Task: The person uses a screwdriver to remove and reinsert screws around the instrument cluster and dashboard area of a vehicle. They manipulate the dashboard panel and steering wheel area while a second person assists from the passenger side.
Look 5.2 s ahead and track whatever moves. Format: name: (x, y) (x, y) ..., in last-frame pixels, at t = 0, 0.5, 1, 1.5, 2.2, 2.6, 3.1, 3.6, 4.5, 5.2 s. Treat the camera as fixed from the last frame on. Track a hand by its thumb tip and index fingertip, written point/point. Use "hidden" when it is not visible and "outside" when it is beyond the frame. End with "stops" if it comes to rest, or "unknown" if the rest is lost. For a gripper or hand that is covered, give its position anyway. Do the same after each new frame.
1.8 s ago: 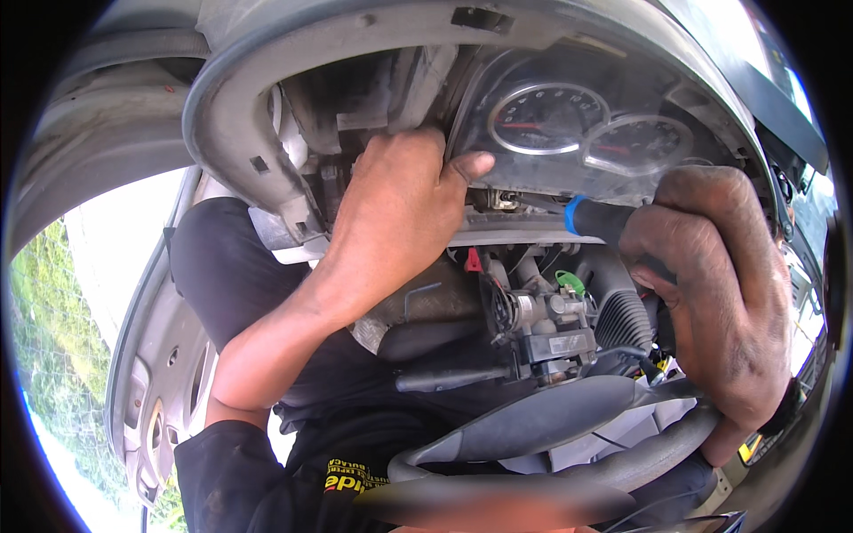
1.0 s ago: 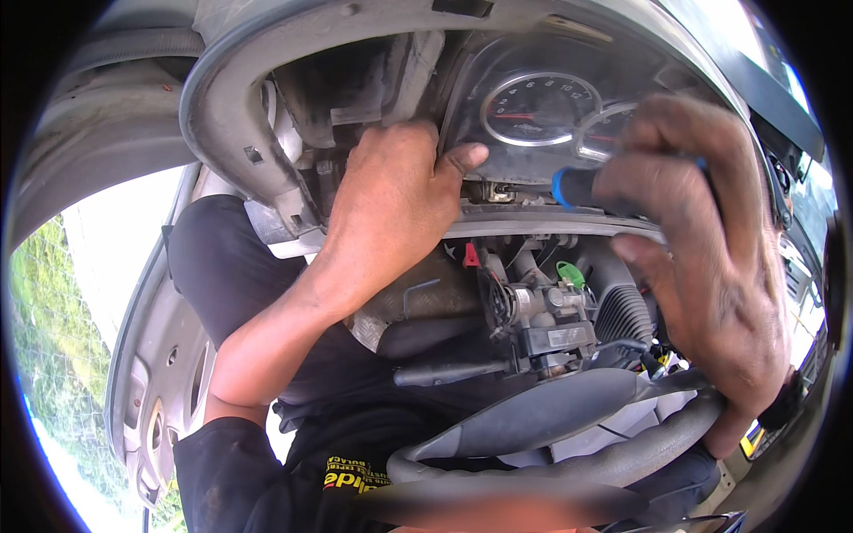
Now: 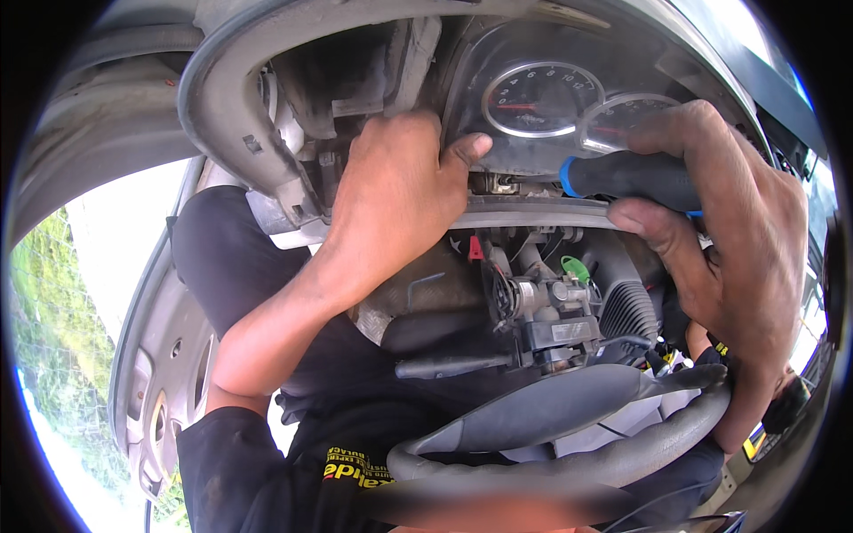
blue and black screwdriver: (586, 176) (597, 185) (603, 162) (608, 143) (564, 216) (592, 202) (741, 441) (570, 361) (577, 356) (588, 344)
right hand: (647, 227)/(652, 152) (645, 205)/(661, 143) (665, 176)/(666, 108) (659, 169)/(682, 87) (579, 242)/(623, 163) (639, 217)/(669, 172) (727, 473)/(737, 470) (564, 356)/(559, 355) (572, 345)/(575, 343) (579, 347)/(578, 343)

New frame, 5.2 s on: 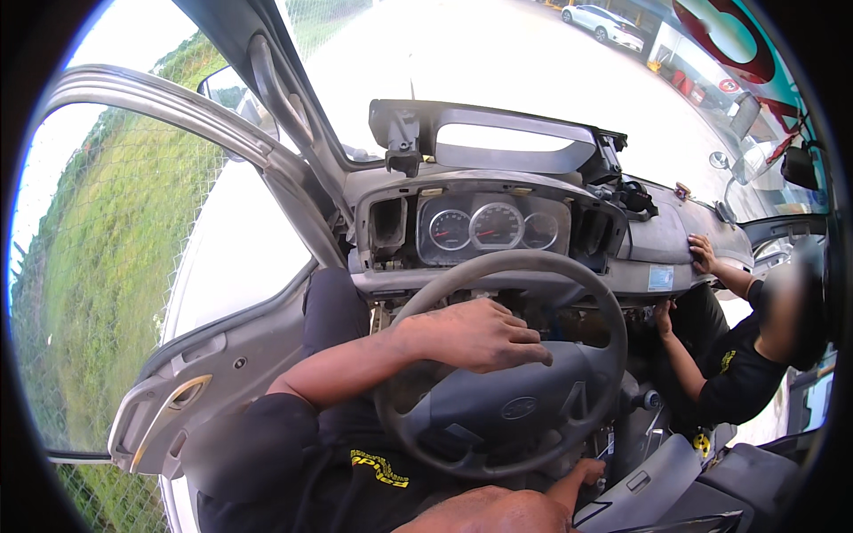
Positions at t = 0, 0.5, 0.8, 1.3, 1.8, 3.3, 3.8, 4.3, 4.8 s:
blue and black screwdriver: (604, 460) (601, 456) (604, 459) (614, 450) (655, 377) (580, 299) (591, 293) (608, 290) (615, 295)
left hand: (514, 362)/(547, 355) (513, 363)/(545, 357) (517, 363)/(545, 357) (529, 368)/(549, 358) (633, 346)/(645, 330) (577, 202)/(575, 214) (592, 202)/(583, 203) (612, 212)/(597, 202) (619, 225)/(608, 211)
right hand: (595, 464)/(594, 464) (589, 461)/(593, 463) (591, 458)/(596, 464) (612, 438)/(611, 439) (657, 348)/(651, 337) (570, 312)/(583, 266) (586, 305)/(603, 273) (620, 302)/(623, 290) (620, 302)/(623, 293)

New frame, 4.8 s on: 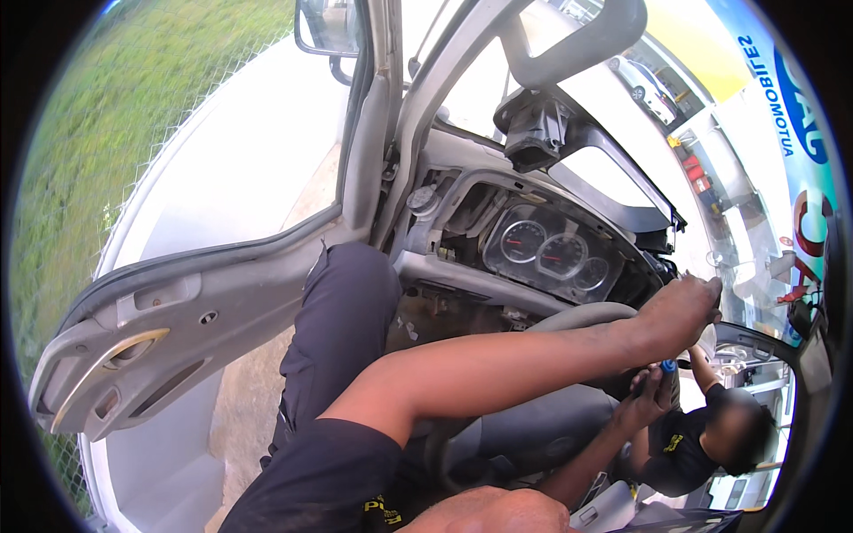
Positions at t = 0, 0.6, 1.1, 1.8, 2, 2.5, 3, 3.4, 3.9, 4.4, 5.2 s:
blue and black screwdriver: (668, 365) (668, 367) (696, 367) (680, 282) (658, 288) (632, 296) (625, 297) stops
left hand: (708, 320)/(703, 304) (699, 296)/(683, 292) (703, 300)/(687, 296) (633, 274)/(629, 274) (614, 289)/(614, 288) (586, 302)/(596, 306) (580, 304)/(589, 304) (580, 305)/(587, 304) (579, 293)/(589, 288) (578, 297)/(612, 277) (578, 306)/(589, 304)
right hand: (658, 368)/(659, 360) (660, 383)/(669, 376) (693, 396)/(700, 391) (702, 280)/(715, 273) (679, 285)/(694, 275) (649, 292)/(660, 281) (642, 293)/(652, 284) (641, 297)/(651, 286) (639, 303)/(647, 291) (634, 294)/(640, 281) (633, 293)/(640, 283)

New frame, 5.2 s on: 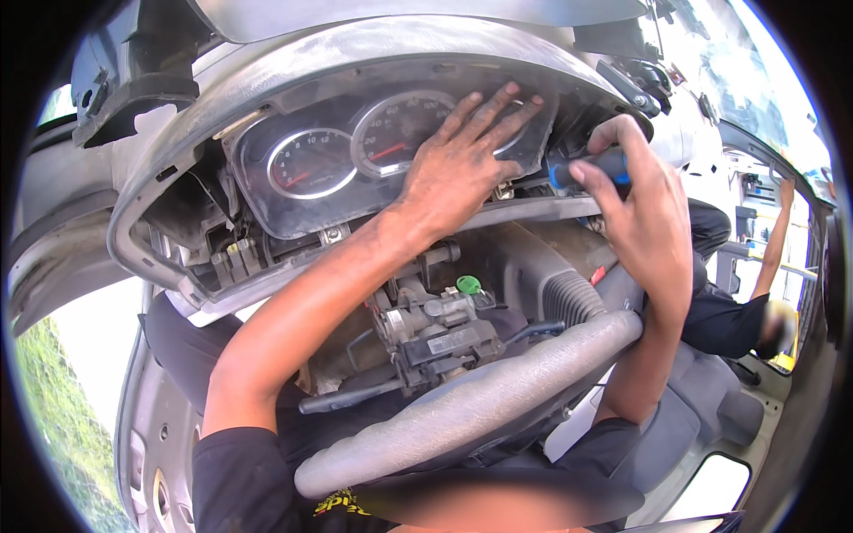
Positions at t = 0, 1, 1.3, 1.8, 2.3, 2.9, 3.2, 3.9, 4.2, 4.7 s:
blue and black screwdriver: (562, 175) (561, 163) (562, 166) (566, 166) (569, 158) (580, 158) (587, 155) (575, 168) (575, 174) (571, 175)
left hand: (497, 183)/(518, 174) (490, 173)/(517, 151) (491, 174)/(516, 150) (494, 174)/(518, 150) (553, 185)/(565, 141) (601, 177)/(596, 137) (604, 175)/(598, 147) (604, 165)/(600, 150) (597, 174)/(593, 156) (593, 170)/(593, 142)
right hand: (593, 167)/(606, 142) (579, 141)/(603, 117) (587, 140)/(599, 118) (573, 140)/(600, 116) (573, 127)/(602, 110) (586, 140)/(618, 141) (596, 145)/(615, 135) (598, 155)/(621, 139) (596, 155)/(616, 138) (589, 152)/(607, 143)

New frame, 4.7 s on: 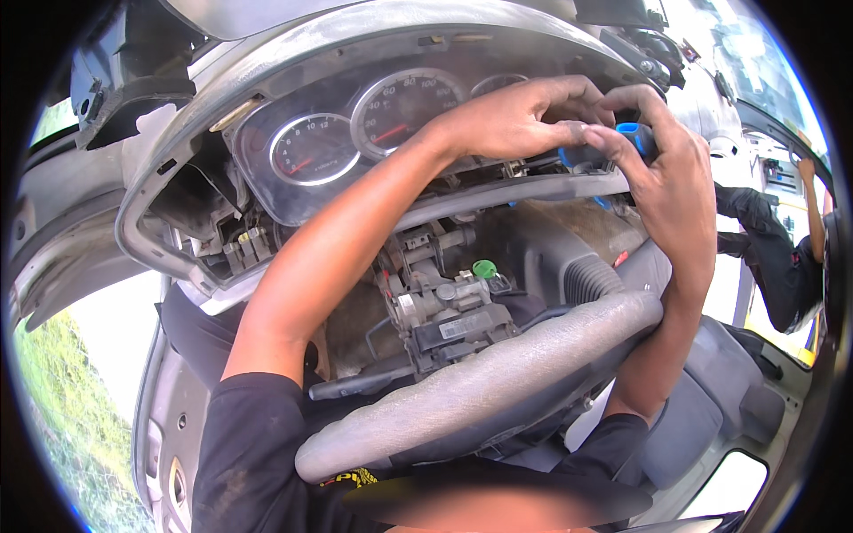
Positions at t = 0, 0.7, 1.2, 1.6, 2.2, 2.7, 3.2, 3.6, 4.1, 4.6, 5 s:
blue and black screwdriver: (580, 153) (580, 142) (593, 136) (580, 147) (580, 144) (641, 166) (619, 411) (576, 348) (572, 335) stops
left hand: (602, 146)/(603, 119) (601, 139)/(600, 124) (612, 159)/(611, 128) (609, 153)/(606, 131) (609, 146)/(604, 124) (599, 166)/(604, 119) (437, 209)/(460, 184) (182, 301)/(194, 252) (207, 396)/(212, 368) (232, 462)/(235, 433) (286, 521)/(288, 487)
right hand: (595, 127)/(615, 118) (606, 123)/(635, 113) (614, 122)/(632, 115) (611, 130)/(627, 110) (610, 122)/(627, 97) (669, 161)/(691, 146) (604, 410)/(616, 398) (567, 338)/(564, 341) (563, 334)/(566, 341) stops

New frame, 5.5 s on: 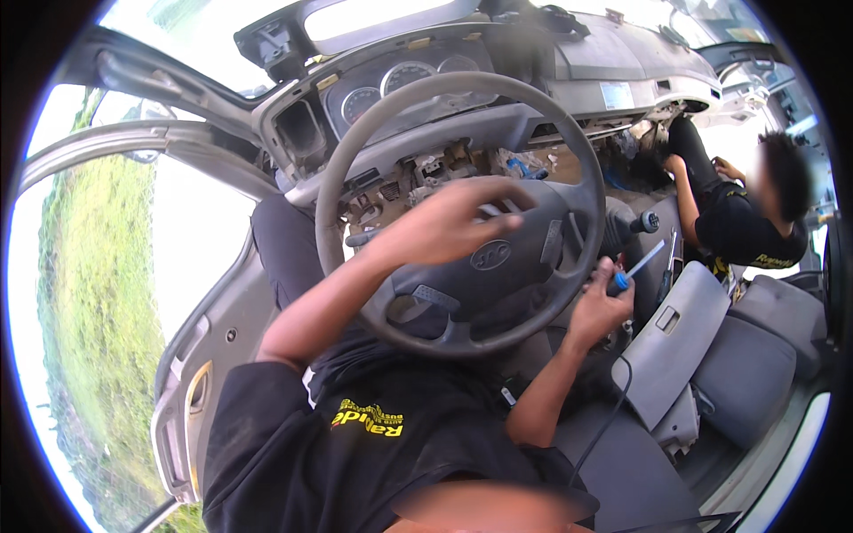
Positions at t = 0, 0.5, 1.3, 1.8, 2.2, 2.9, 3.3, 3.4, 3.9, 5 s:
blue and black screwdriver: (620, 281) (504, 134) (476, 104) (445, 106) (446, 100) (440, 101) (442, 108) (446, 109) (446, 91) (443, 91)
left hand: (520, 220)/(526, 206) (468, 146)/(482, 147) (397, 65)/(405, 61) (393, 66)/(403, 65) (395, 65)/(405, 64) (392, 66)/(403, 64) (398, 67)/(409, 68) (402, 68)/(413, 69) (419, 51)/(430, 46) (394, 45)/(404, 50)
right hand: (606, 258)/(603, 271) (469, 145)/(475, 155) (459, 112)/(471, 102) (436, 112)/(423, 79) (440, 107)/(426, 77) (440, 108)/(423, 77) (441, 107)/(419, 82) (443, 107)/(422, 84) (440, 87)/(440, 67) (428, 89)/(437, 80)

